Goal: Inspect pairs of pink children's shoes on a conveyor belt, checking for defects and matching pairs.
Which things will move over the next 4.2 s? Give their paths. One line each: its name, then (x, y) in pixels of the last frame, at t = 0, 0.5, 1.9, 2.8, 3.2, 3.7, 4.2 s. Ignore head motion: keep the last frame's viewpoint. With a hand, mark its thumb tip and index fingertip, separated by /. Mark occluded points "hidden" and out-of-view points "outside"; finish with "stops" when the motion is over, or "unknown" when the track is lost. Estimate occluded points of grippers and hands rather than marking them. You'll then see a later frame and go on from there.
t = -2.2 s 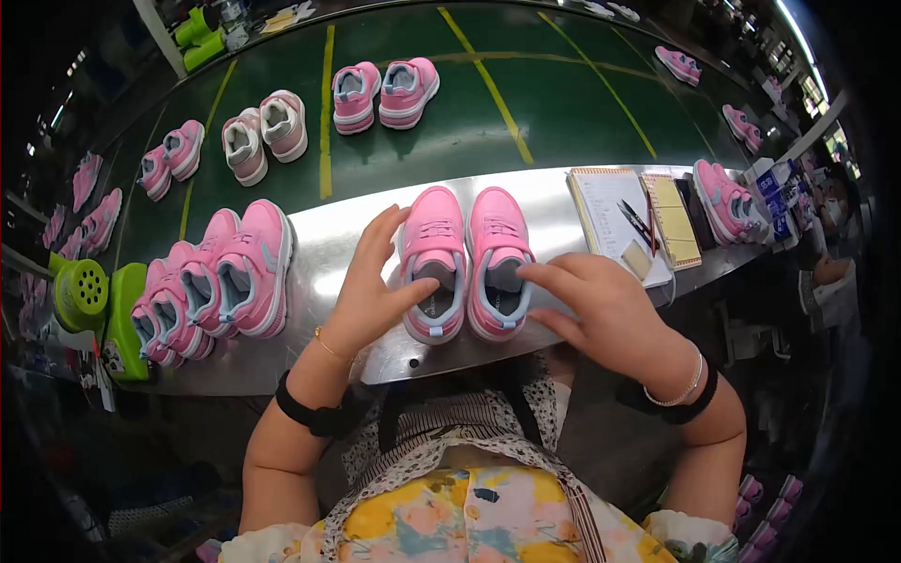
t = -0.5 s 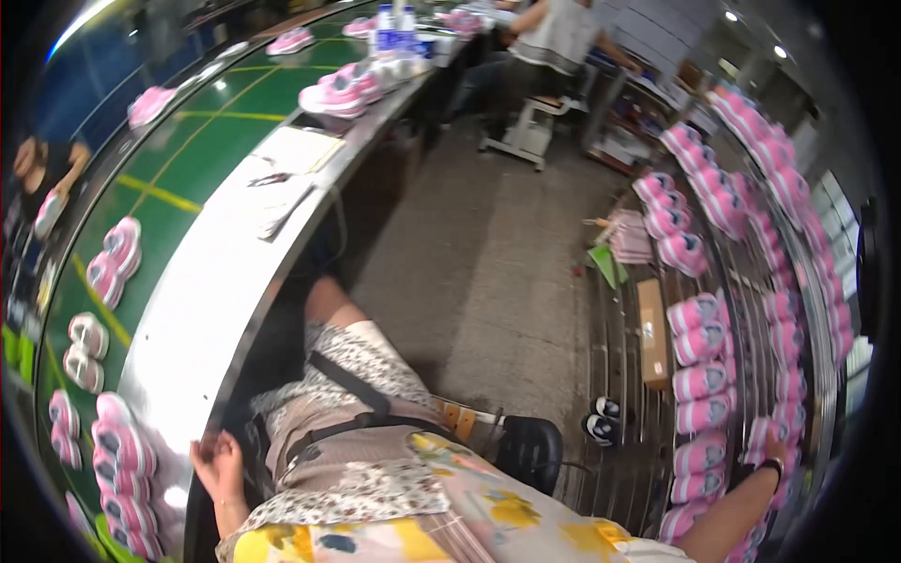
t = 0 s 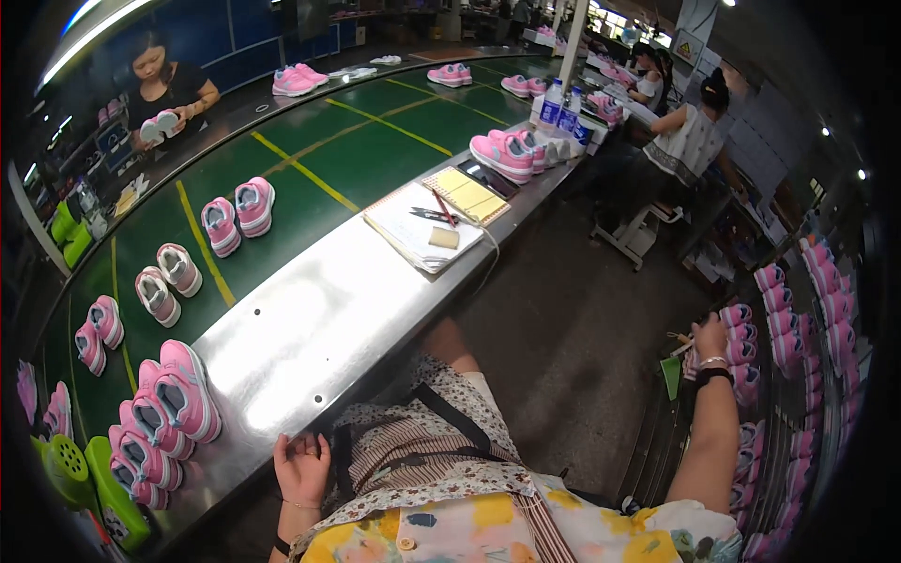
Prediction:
pink sneaker, left foot: (500, 158) (500, 158) (423, 137) (229, 252) (241, 369) (258, 356) (260, 372)
pink sneaker, right foot: (517, 146) (517, 146) (446, 119) (259, 230) (272, 323) (301, 324) (312, 333)
left hand: (281, 437)/(285, 441) (291, 456)/(305, 456) (254, 450)/(247, 447) (270, 448)/(258, 444) (264, 424)/(249, 413) (262, 379)/(245, 367) (296, 425)/(239, 388)
right hand: (694, 329)/(711, 316) (394, 263)/(387, 235) (451, 153)/(456, 138) (251, 254)/(257, 233) (318, 389)/(288, 356) (315, 332)/(310, 304) (336, 375)/(328, 322)

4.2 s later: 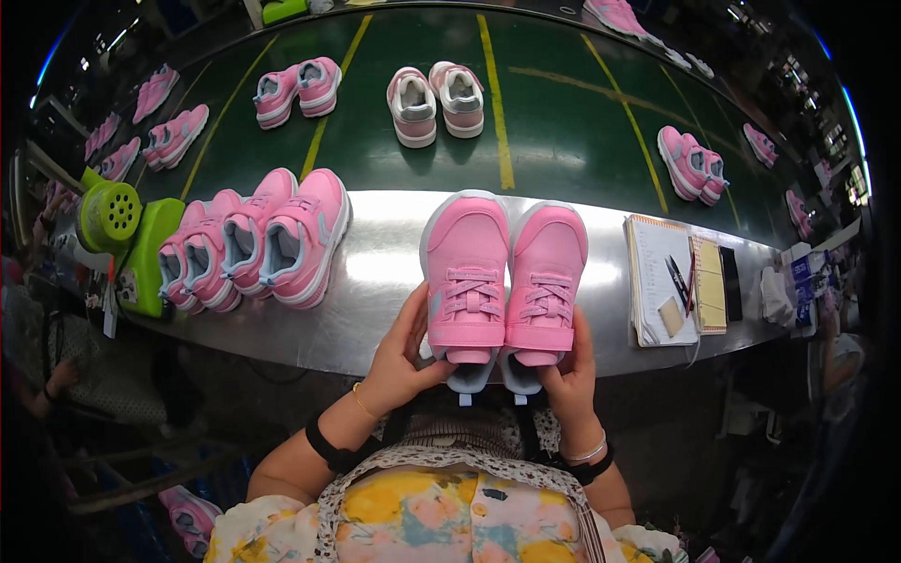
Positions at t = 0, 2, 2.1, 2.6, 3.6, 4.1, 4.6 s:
pink sneaker, left foot: (466, 289) (464, 379) (464, 378) (452, 383) (432, 325) (413, 300) (420, 284)
left hand: (454, 367)/(425, 280) (367, 403)/(424, 349) (367, 403)/(424, 349) (358, 406)/(415, 352) (379, 349)/(393, 298) (361, 320)/(376, 278) (364, 312)/(383, 266)
right hand: (533, 356)/(571, 302) (560, 369)/(550, 340) (560, 369)/(549, 340) (557, 374)/(545, 348) (663, 285)/(660, 276) (697, 249)/(699, 244) (694, 248)/(696, 245)

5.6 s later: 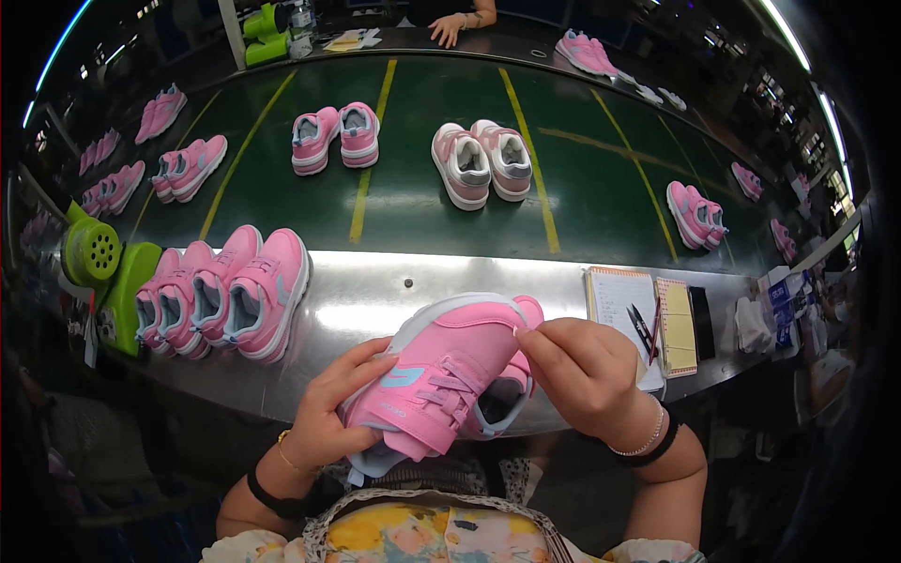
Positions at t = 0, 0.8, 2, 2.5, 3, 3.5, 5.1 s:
pink sneaker, left foot: (434, 377) (386, 324) hidden hidden hidden hidden hidden
pink sneaker, right foot: (507, 383) (449, 351) hidden hidden hidden hidden hidden
pink sneaker, left foot: (314, 139) (314, 139) (314, 139) (314, 139) (338, 122) (348, 156) (353, 320)
pink sneaker, right foot: (359, 134) (359, 134) (359, 134) (359, 134) (359, 134) (386, 145) (433, 332)
left hand: (376, 431)/(394, 359) (379, 343)/(363, 305) unknown
right hand: (541, 360)/(532, 333) (488, 367)/(490, 341) (467, 375)/(487, 335) (479, 371)/(485, 350) (477, 385)/(484, 370) (471, 382)/(477, 372) (424, 390)/(462, 349)

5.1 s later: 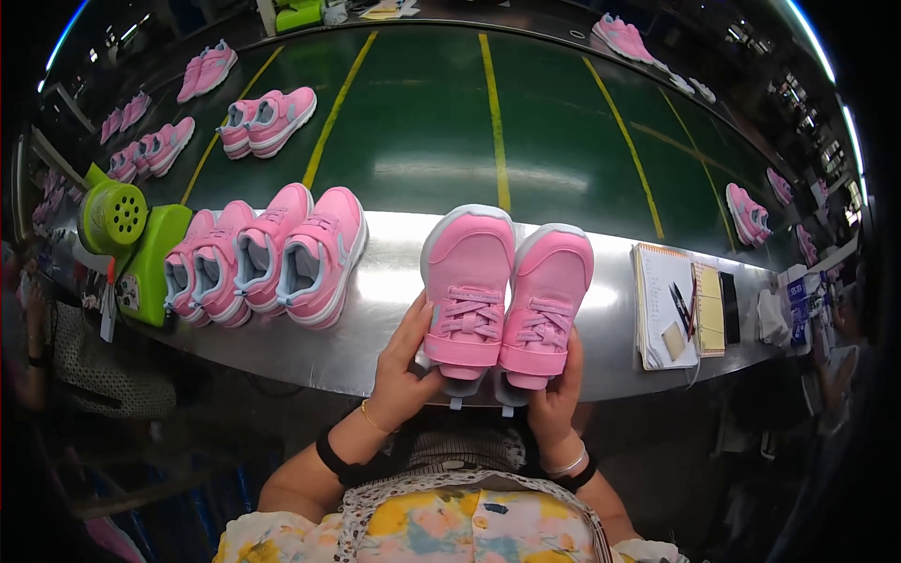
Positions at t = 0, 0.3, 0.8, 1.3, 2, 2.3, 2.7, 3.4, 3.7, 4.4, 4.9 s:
pink sneaker, left foot: (466, 296) (465, 299) (466, 294) (465, 295) (462, 295) (456, 287) (261, 308) (376, 295) (412, 303) (422, 310) (404, 320)
pink sneaker, right foot: (545, 310) (543, 315) (545, 309) (546, 307) (547, 305) (565, 299) (589, 296) stops
pink sneaker, right foot: (322, 258) (322, 258) (322, 258) (322, 258) (322, 258) (322, 258) (322, 258) (465, 302) (493, 313) (501, 316) (505, 324)

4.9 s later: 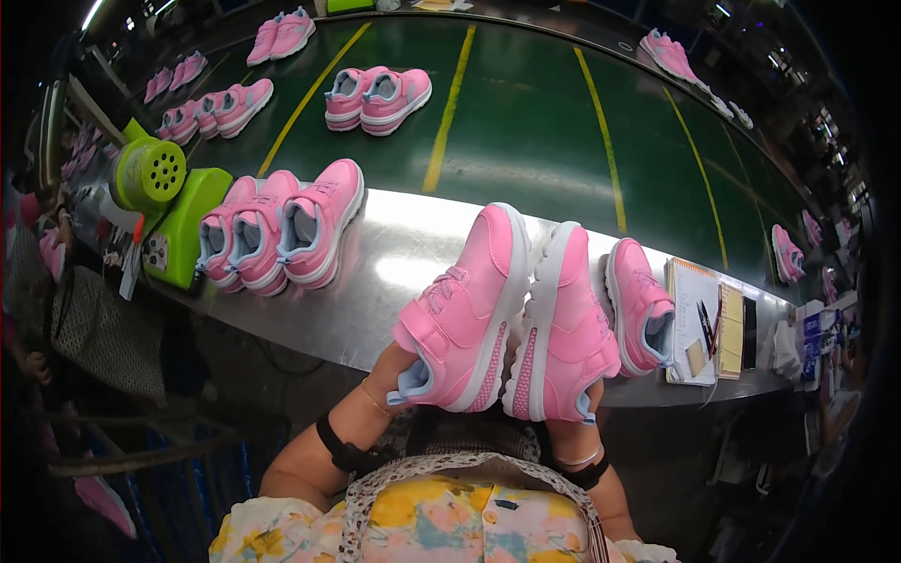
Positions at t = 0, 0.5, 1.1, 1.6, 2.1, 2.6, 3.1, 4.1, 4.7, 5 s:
pink sneaker, left foot: (465, 312) (466, 317) (461, 321) (365, 307) (573, 303) (565, 313) (544, 354) (614, 293) (669, 248) (647, 226)
pink sneaker, right foot: (639, 305) (639, 305) (639, 305) (639, 305) (637, 303) (628, 304) (625, 344) (656, 288) (603, 281) (596, 263)
pink sneaker, right foot: (563, 327) (565, 328) (565, 333) (404, 197) (359, 233) stops
left hand: (430, 327)/(458, 308) (453, 341)/(471, 317) (425, 344)/(444, 310) (384, 342)/(399, 294) (554, 341)/(550, 286) (541, 366)/(543, 307) (526, 422)/(522, 347) (448, 333)/(451, 318) (394, 319)/(397, 312) (377, 319)/(379, 313)
right hand: (601, 345)/(550, 320) (603, 345)/(541, 318) (593, 352)/(548, 328) (398, 313)/(403, 266) (616, 381)/(636, 331) (574, 405)/(582, 374) (562, 429)/(558, 429) (654, 351)/(650, 319) (692, 320)/(658, 280) (684, 290)/(660, 249)

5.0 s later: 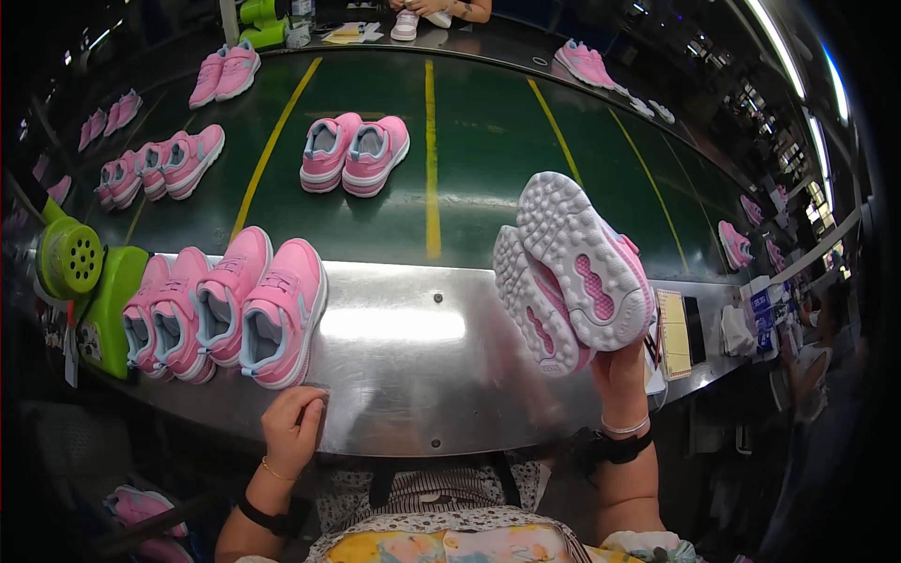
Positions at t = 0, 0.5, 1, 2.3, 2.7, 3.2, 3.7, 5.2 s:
pink sneaker, left foot: (584, 260) (595, 153) stops
pink sneaker, right foot: (535, 304) (630, 185) stops
pink sneaker, left foot: (328, 152) (328, 152) (335, 174) (419, 369) (423, 369) (417, 369) (417, 365) (407, 375)
pink sneaker, right foot: (374, 156) (374, 156) (385, 180) (496, 368) stops
left hand: (317, 402)/(318, 394) (336, 408)/(330, 382) (333, 408)/(326, 381) (409, 429)/(378, 370) (412, 430)/(380, 369) (410, 430)/(376, 368) (404, 421)/(381, 357) (402, 413)/(403, 382)
right hand: (633, 328)/(602, 285) (538, 176)/(537, 149) (344, 197)/(372, 187) (479, 422)/(517, 370) (482, 418)/(522, 370) (475, 420)/(516, 368) (500, 405)/(514, 360) (513, 388)/(484, 369)

